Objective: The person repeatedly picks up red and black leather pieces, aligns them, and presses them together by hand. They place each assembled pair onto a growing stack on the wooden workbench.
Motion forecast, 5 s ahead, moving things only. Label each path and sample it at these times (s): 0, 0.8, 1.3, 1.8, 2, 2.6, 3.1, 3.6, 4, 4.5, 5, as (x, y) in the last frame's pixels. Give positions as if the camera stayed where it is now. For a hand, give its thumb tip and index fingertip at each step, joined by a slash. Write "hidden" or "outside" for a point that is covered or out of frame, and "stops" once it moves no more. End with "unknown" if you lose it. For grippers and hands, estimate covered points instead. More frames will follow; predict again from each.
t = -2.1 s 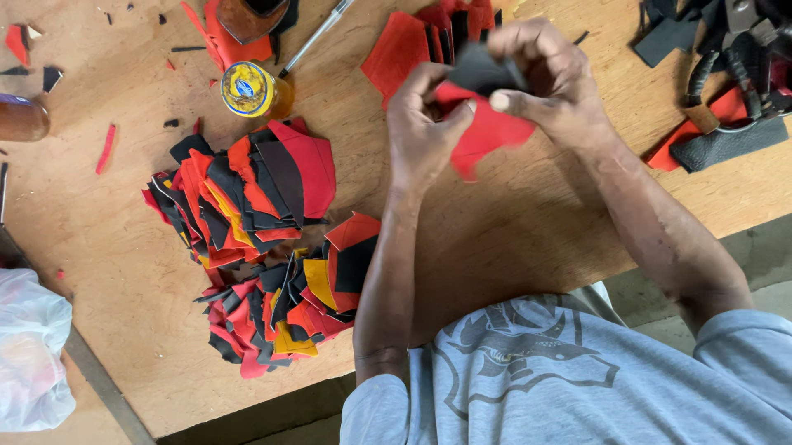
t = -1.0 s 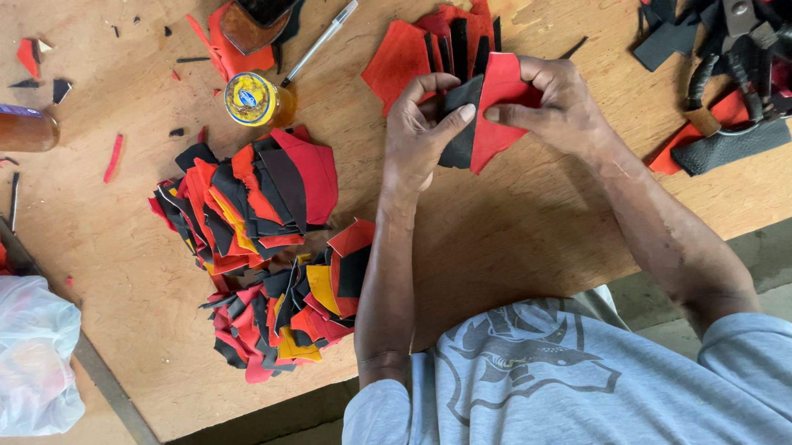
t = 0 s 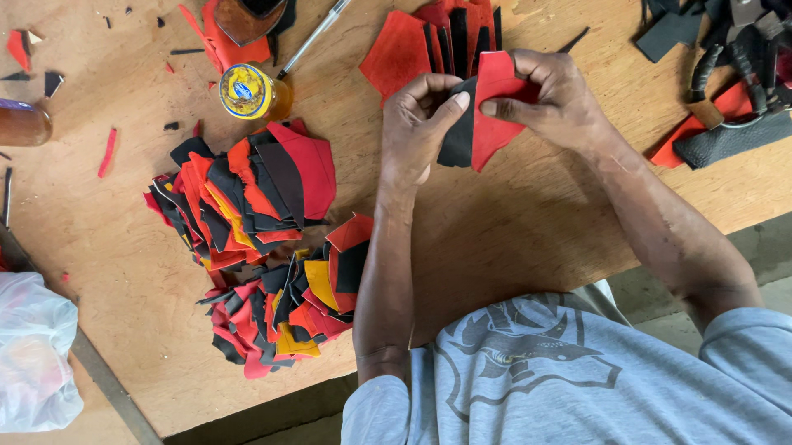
crimson red leather piece: (497, 108) (497, 108) (497, 109) (496, 115) (496, 117) (496, 120) (498, 125) (498, 112) (497, 112) (496, 109) (502, 115)
large black leather piece: (458, 133) (460, 131) (460, 133) (462, 139) (462, 142) (465, 145) (471, 149) (463, 134) stops
left hand: (467, 95)/(464, 82) (468, 91)/(463, 82) (467, 93)/(465, 85) (471, 97)/(469, 93) (472, 99)/(474, 89) (474, 94)/(474, 87) (481, 98)/(479, 93) (471, 106)/(472, 86) (469, 108)/(472, 89) (472, 108)/(473, 88) (474, 108)/(474, 74)
right hand: (484, 106)/(483, 83) (485, 101)/(485, 86) (485, 102)/(487, 87) (485, 102)/(486, 91) (486, 99)/(491, 92) (486, 90)/(491, 90) (491, 92)/(497, 94) (489, 107)/(490, 91) (488, 107)/(484, 88) (487, 120)/(481, 97) (491, 113)/(484, 95)

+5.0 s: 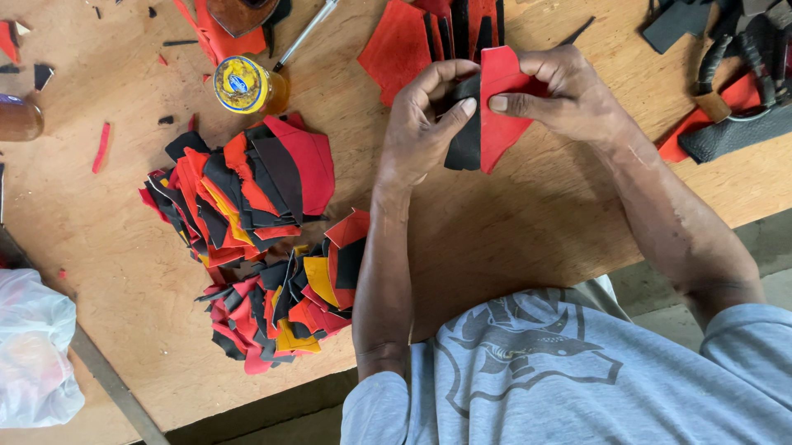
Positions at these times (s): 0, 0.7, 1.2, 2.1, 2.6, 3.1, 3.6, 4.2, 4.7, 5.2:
crimson red leather piece: (504, 109) (509, 103) (511, 97) (507, 97) (500, 107) (490, 104) (495, 112) (508, 92) (509, 94) (529, 115)
large black leather piece: (465, 131) (470, 100) (471, 102) (467, 104) (461, 126) (453, 104) (464, 133) (467, 101) (468, 97) (492, 150)
left hand: (475, 102)/(475, 67) (484, 106)/(476, 66) (481, 114)/(474, 66) (475, 112)/(471, 85) (472, 96)/(474, 76) (470, 101)/(469, 76) (469, 92)/(471, 81) (477, 113)/(471, 80) (477, 112)/(472, 84) (488, 130)/(483, 123)
right hand: (493, 107)/(486, 89) (499, 99)/(492, 75) (498, 116)/(492, 80) (494, 106)/(491, 75) (492, 96)/(488, 81) (485, 94)/(487, 95) (488, 89)/(491, 86) (491, 106)/(488, 73) (489, 110)/(506, 54) (571, 27)/(562, 35)

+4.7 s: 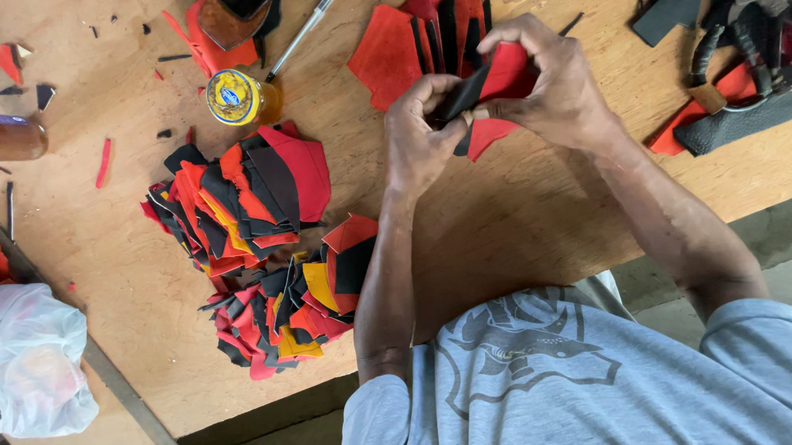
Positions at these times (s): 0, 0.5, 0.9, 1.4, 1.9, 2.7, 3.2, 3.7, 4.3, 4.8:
crimson red leather piece: (500, 94) (522, 114) (524, 133) (517, 176) (517, 186) (512, 172) (516, 170) (524, 144) (520, 112) (461, 186)
large black leather piece: (459, 99) (487, 150) (488, 160) (492, 176) (489, 176) (483, 169) (484, 169) (481, 144) (464, 98) (430, 152)
pointed black leather scrap: (569, 26) (569, 26) (543, 50) hidden hidden hidden hidden hidden hidden (544, 92)
left hand: (469, 113)/(463, 85) (482, 130)/(477, 124) (477, 137)/(469, 128) (475, 153)/(471, 142) (476, 148)/(474, 137) (472, 148)/(467, 137) (473, 150)/(469, 138) (481, 108)/(484, 107) (480, 133)/(447, 94) (418, 174)/(403, 149)
right hand: (481, 110)/(494, 55) (558, 25)/(550, 33) (544, 67)/(559, 50) (504, 139)/(496, 129) (502, 166)/(504, 158) (510, 167)/(517, 160) (513, 144)/(510, 138) (519, 119)/(511, 73) (504, 63)/(515, 51) (482, 158)/(462, 149)

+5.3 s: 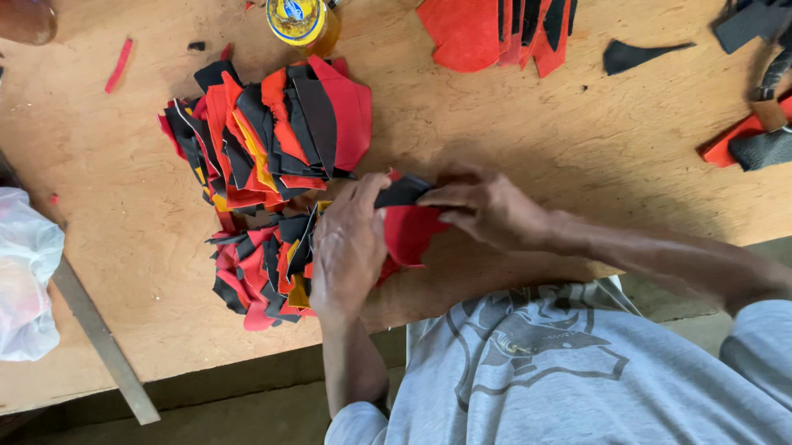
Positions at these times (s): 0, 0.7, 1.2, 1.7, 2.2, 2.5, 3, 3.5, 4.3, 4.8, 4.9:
crimson red leather piece: (411, 231) (380, 220) stops
large black leather piece: (401, 192) (379, 182) stops
orange-red leather piece: (549, 52) (549, 52) (549, 52) (608, 7) (605, 3) outside (612, 16) (560, 0) outside (540, 51) (538, 56)
small black leather triangle: (572, 16) (572, 16) (572, 16) outside outside outside outside (599, 12) (590, 43) (590, 31) (586, 36)
left hand: (383, 209)/(383, 173) (509, 111)/(511, 64) (553, 60)/outside (538, 46)/(546, 14) (548, 49)/outside (588, 55)/outside (550, 49)/outside (499, 18)/outside (475, 29)/(462, 12) (519, 83)/(501, 58) (514, 91)/(501, 47)
right hand: (444, 220)/(425, 202) (548, 65)/(562, 29) (565, 53)/outside (591, 56)/outside (596, 52)/outside (594, 41)/outside (619, 38)/(617, 6) (626, 24)/(626, 20) (594, 47)/(602, 34) (587, 33)/(588, 19) (589, 34)/(591, 22)

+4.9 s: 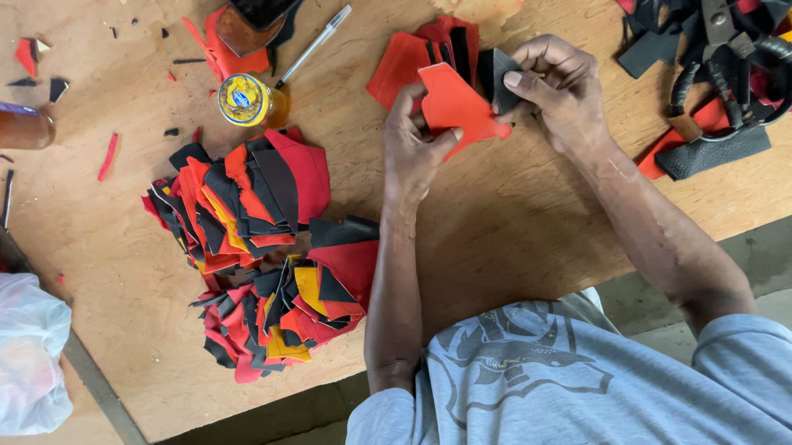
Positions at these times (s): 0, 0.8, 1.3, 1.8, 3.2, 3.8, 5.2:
orange-red leather piece: (458, 110) (467, 123) (466, 123) (466, 121) (468, 123) (469, 124) (477, 138)
small black leather triangle: (505, 80) (498, 101) (494, 104) (492, 107) (492, 109) (492, 110) (503, 132)
left hand: (459, 130)/(439, 93) (473, 97)/(467, 72) (471, 96)/(464, 70) (470, 93)/(463, 69) (471, 97)/(465, 69) (475, 96)/(466, 69) (486, 106)/(485, 74)
right hand: (512, 73)/(513, 62) (502, 87)/(498, 76) (497, 92)/(494, 80) (496, 94)/(494, 81) (495, 96)/(493, 86) (493, 98)/(492, 86) (503, 96)/(498, 104)

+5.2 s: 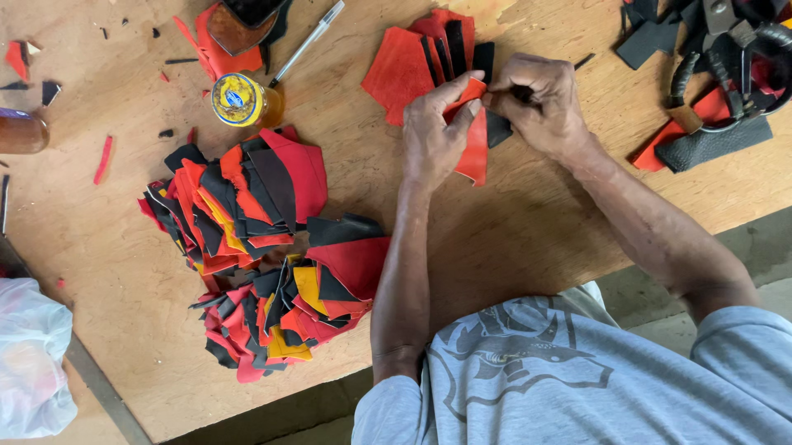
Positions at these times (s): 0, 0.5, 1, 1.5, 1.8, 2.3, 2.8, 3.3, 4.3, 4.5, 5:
orange-red leather piece: (470, 133) (502, 86) (498, 103) (508, 93) (509, 76) (500, 79) (502, 80) (501, 83) (493, 97) (499, 89) (504, 87)
small black leather triangle: (496, 126) (474, 63) (468, 88) (468, 87) (464, 90) (462, 110) (464, 110) (464, 113) (461, 118) (460, 119) (467, 127)
left hand: (479, 100)/(477, 67) (468, 101)/(453, 57) (468, 108)/(454, 64) (476, 106)/(468, 64) (478, 98)/(469, 62) (459, 91)/(456, 68) (465, 88)/(459, 65) (464, 91)/(459, 66) (461, 88)/(457, 67) (454, 78)/(460, 66) (469, 92)/(470, 80)
right hand: (495, 90)/(490, 98) (489, 85)/(503, 45) (490, 105)/(498, 77) (521, 81)/(513, 37) (497, 88)/(507, 54) (486, 97)/(497, 74) (488, 97)/(501, 78) (488, 98)/(499, 80) (484, 102)/(485, 86) (487, 98)/(492, 81) (492, 94)/(494, 79)

